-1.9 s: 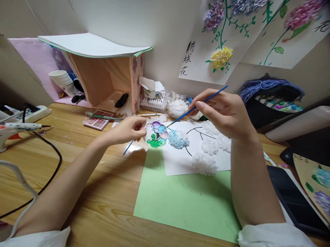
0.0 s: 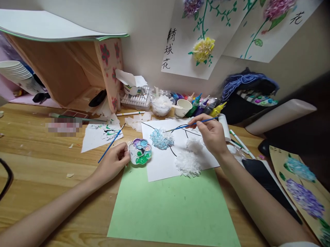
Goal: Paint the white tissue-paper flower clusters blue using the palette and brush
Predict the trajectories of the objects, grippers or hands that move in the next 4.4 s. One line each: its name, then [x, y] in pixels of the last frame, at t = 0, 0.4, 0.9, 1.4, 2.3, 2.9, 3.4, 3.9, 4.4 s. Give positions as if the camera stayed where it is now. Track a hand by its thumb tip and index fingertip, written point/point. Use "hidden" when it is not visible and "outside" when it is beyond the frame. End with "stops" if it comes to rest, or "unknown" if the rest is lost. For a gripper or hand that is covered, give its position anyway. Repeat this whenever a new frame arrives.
blue paintbrush: [189, 125] [189, 127] [189, 127] [188, 128] [189, 129] [189, 132] [192, 132] [190, 134] [185, 135]
right hand: [195, 121]/[189, 124] [193, 125]/[187, 128] [193, 125]/[187, 128] [192, 125]/[187, 129] [194, 127]/[188, 131] [195, 129]/[188, 133] [195, 132]/[189, 136] [194, 133]/[188, 137] [189, 137]/[180, 139]

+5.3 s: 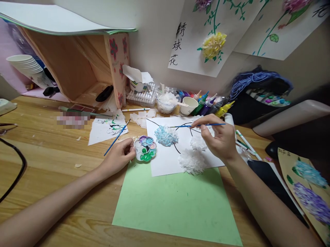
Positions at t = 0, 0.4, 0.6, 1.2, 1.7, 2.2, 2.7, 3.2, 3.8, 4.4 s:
blue paintbrush: [196, 126] [194, 127] [191, 127] [189, 131] [191, 129] [191, 128] [178, 144] [199, 125] [189, 130] [189, 131]
right hand: [200, 126]/[193, 128] [197, 128]/[190, 130] [196, 128]/[189, 131] [193, 131]/[186, 133] [194, 130]/[187, 132] [195, 130]/[187, 132] [182, 146]/[171, 148] [204, 125]/[195, 127] [193, 131]/[186, 132] [192, 131]/[186, 133]

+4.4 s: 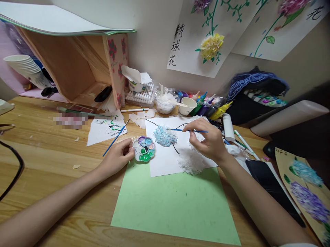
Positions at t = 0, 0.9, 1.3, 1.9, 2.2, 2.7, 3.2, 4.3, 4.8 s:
blue paintbrush: [188, 131] [190, 129] [174, 146] [201, 124] [190, 130] [193, 128] [189, 131] [176, 146] [193, 128]
right hand: [191, 131]/[185, 133] [195, 131]/[187, 132] [180, 147]/[169, 149] [204, 124]/[195, 127] [195, 130]/[187, 133] [196, 129]/[188, 132] [194, 131]/[186, 134] [181, 147]/[172, 149] [197, 125]/[189, 130]

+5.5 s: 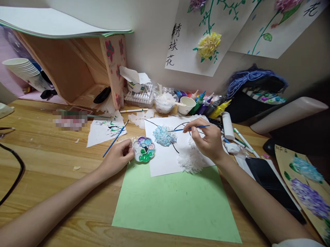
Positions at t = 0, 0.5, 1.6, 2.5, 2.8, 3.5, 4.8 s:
blue paintbrush: [189, 128] [191, 128] [192, 127] [203, 150] [196, 155] [198, 136] [200, 128]
flower-shaped paint palette: [144, 150] [144, 149] [144, 149] [156, 143] [157, 145] [156, 144] [155, 143]
left hand: [135, 149]/[130, 155] [134, 149]/[130, 154] [135, 149]/[130, 154] [147, 146]/[143, 151] [147, 149]/[143, 154] [147, 147]/[143, 152] [147, 144]/[142, 148]
right hand: [193, 127]/[185, 132] [194, 127]/[187, 131] [197, 125]/[189, 130] [210, 153]/[198, 150] [202, 158]/[189, 154] [205, 137]/[193, 140] [207, 126]/[198, 131]

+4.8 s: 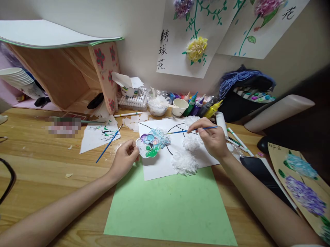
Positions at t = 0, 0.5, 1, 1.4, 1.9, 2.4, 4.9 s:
blue paintbrush: [190, 130] [186, 133] [190, 131] [189, 131] [190, 131] [179, 142] [191, 132]
left hand: [140, 148]/[135, 152] [141, 149]/[136, 153] [140, 149]/[136, 154] [141, 149]/[136, 153] [141, 149]/[136, 153] [140, 149]/[136, 154] [152, 151]/[151, 162]
right hand: [197, 128]/[189, 133] [192, 131]/[185, 135] [195, 130]/[187, 135] [195, 130]/[188, 135] [195, 129]/[188, 134] [186, 142]/[176, 144] [200, 129]/[188, 135]

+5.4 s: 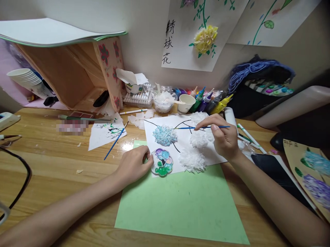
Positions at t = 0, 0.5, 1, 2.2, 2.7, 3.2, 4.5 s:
blue paintbrush: [201, 128] [197, 137] [193, 140] [187, 145] [199, 132] [191, 132] [189, 135]
flower-shaped paint palette: [162, 163] [161, 161] [161, 161] [157, 156] stops
left hand: [152, 156]/[147, 161] [151, 153]/[147, 158] [151, 152]/[148, 157] [148, 148]/[145, 153] stops
right hand: [211, 124]/[196, 130] [206, 132]/[193, 141] [201, 136]/[190, 144] [195, 143]/[184, 148] [207, 130]/[195, 134] [198, 132]/[188, 135] [197, 133]/[187, 137]

